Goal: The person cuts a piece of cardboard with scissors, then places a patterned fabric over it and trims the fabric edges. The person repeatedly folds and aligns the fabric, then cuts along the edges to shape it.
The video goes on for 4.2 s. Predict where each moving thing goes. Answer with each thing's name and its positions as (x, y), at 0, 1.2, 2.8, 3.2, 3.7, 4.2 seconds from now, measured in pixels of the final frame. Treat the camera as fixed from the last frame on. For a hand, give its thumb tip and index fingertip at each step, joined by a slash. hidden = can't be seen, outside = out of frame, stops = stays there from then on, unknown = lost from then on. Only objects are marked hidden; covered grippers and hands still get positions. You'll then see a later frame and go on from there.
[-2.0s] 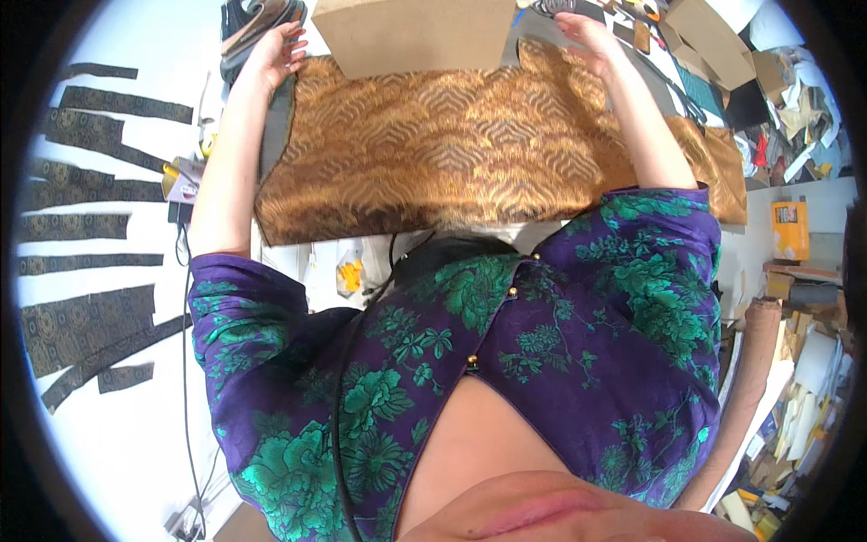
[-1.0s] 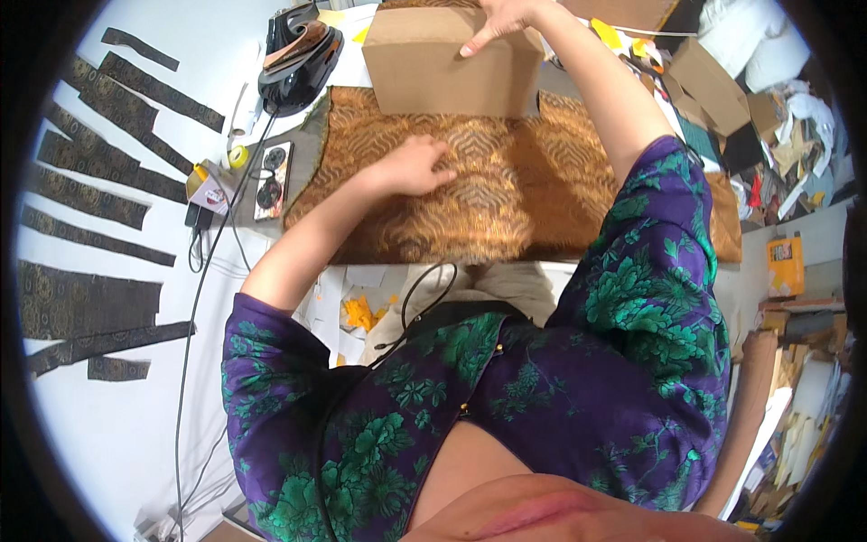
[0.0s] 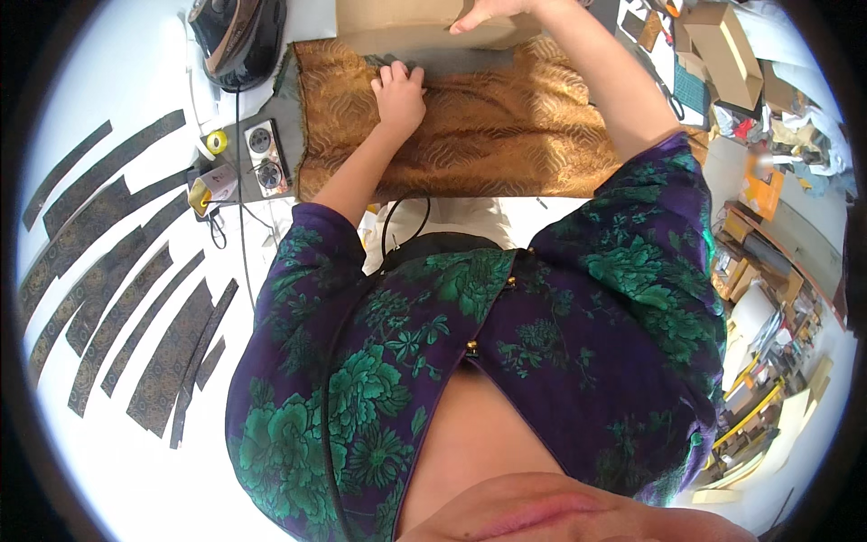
gold patterned fabric: (467, 129) (491, 107) (462, 36) (450, 62) (466, 56) (466, 55)
plain cardboard box: (431, 22) (476, 24) hidden hidden hidden hidden
left hand: (418, 92)/(419, 77) (405, 57)/(386, 40) (278, 54)/(282, 27) (324, 2)/outside outside outside
right hand: (464, 30)/outside (468, 78)/(470, 77) (586, 12)/(588, 11) outside/(541, 4) outside/(546, 1) outside

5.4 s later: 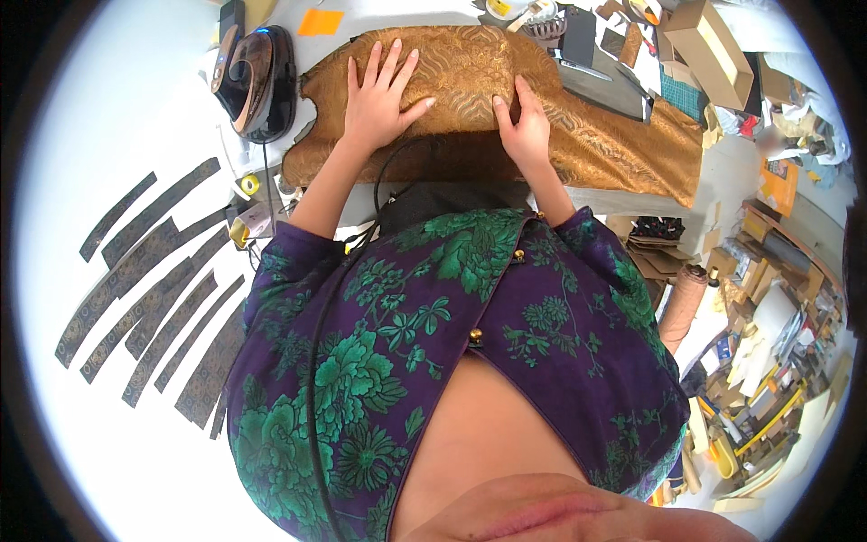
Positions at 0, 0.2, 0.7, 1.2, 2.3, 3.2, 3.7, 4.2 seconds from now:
gold patterned fabric: (467, 108) (470, 107) (452, 112) (449, 114) (455, 108) (465, 115) (456, 112) (440, 112)
left hand: (430, 100)/(419, 53) (422, 88)/(411, 49) (353, 105)/(342, 112) (350, 112)/(342, 124) (341, 167)/(339, 162) (389, 118)/(381, 87) (371, 108)/(354, 83) (321, 91)/(328, 100)
right hand: (498, 100)/(521, 79) (496, 83)/(521, 57) (512, 92)/(531, 81) (515, 100)/(526, 104) (556, 88)/(561, 82) (515, 68)/(522, 72) (510, 46)/(524, 49) (522, 55)/(532, 56)

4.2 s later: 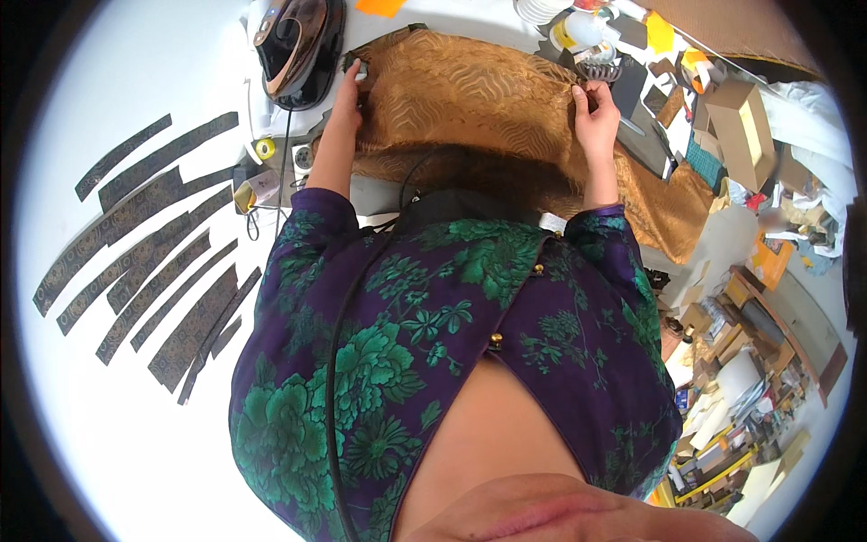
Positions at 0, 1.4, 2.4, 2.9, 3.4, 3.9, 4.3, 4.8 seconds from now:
gold patterned fabric: (481, 119) (489, 175) (493, 181) (488, 180) (471, 200) (494, 153) (480, 116) (495, 125)
fabric-covered box lid: hidden (481, 64) (494, 38) stops
left hand: (365, 65)/(368, 76) (329, 168)/(318, 171) (313, 162)/(315, 156) (312, 166)/(317, 159) (261, 185)/(264, 165) (262, 110)/(267, 94) (300, 42)/(301, 38) (431, 63)/(426, 48)
right hand: (577, 88)/(586, 92) (519, 66)/(527, 48) (548, 134)/(547, 129) (544, 97)/(543, 87) (458, 185)/(453, 152) (620, 142)/(625, 135) (555, 60)/(570, 61) (548, 69)/(569, 78)

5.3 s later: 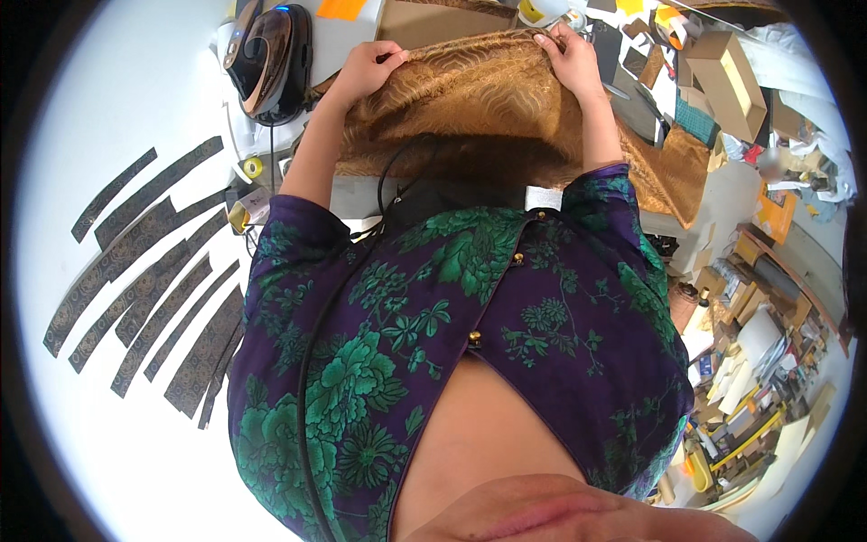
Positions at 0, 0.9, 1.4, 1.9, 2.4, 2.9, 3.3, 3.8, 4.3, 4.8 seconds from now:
left hand: (404, 55)/(398, 59) (449, 90)/(451, 60) (397, 95)/(369, 74) (364, 142)/(362, 136) (370, 149)/(366, 146) (420, 81)/(406, 46) (386, 103)/(358, 89) (376, 138)/(367, 147) (398, 92)/(385, 73) (435, 95)/(430, 67)
right hand: (534, 38)/(551, 42) (531, 40)/(547, 39) (542, 94)/(550, 96) (555, 87)/(558, 92) (565, 58)/(571, 63) (562, 71)/(566, 75) (562, 78)/(565, 82) stops

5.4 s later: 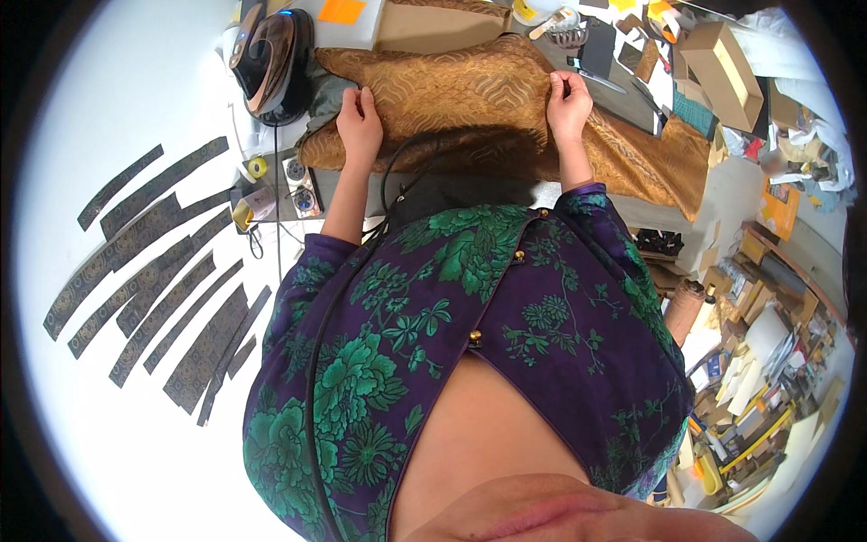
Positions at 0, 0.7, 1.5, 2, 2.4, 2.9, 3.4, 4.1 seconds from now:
left hand: (368, 89)/(364, 100) (381, 125)/(366, 125) (383, 104)/(365, 87) (448, 84)/(439, 52) (459, 92)/(439, 50) (409, 119)/(367, 71) (406, 127)/(369, 70) (429, 93)/(412, 47)
right hand: (553, 75)/(556, 78) (553, 70)/(556, 74) (554, 70)/(557, 74) (555, 68)/(558, 73) (499, 97)/(500, 83) (501, 118)/(517, 88) (507, 122)/(531, 83) (509, 119)/(528, 80)

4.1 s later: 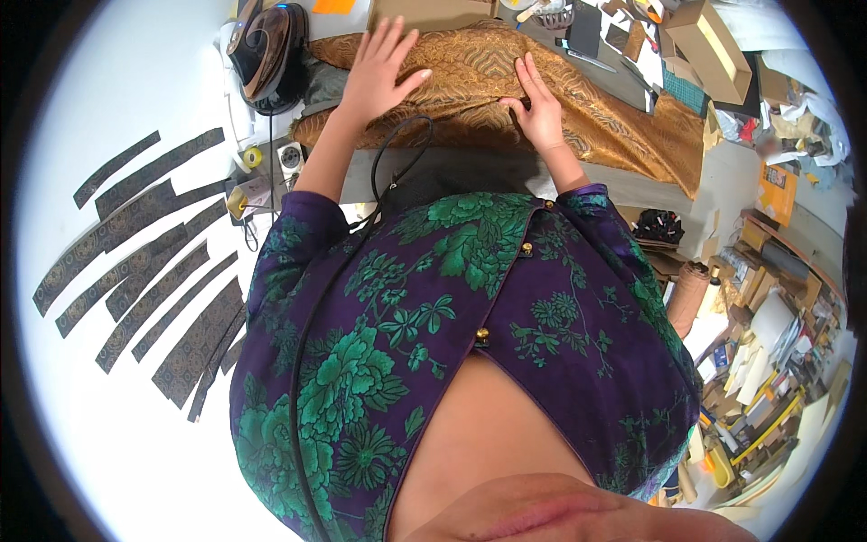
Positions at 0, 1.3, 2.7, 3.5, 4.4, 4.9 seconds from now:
gold patterned fabric: (481, 92) (474, 94) (491, 92) (512, 95) (516, 110) (511, 108)
left hand: (422, 75)/(405, 31) (393, 89)/(369, 71) (438, 102)/(430, 31) (430, 116)/(443, 42) (393, 126)/(410, 47) (390, 126)/(411, 47)
right hand: (503, 99)/(519, 60) (453, 102)/(438, 36) (507, 109)/(517, 43) (596, 77)/(592, 76) (654, 119)/(660, 110) (654, 126)/(659, 111)

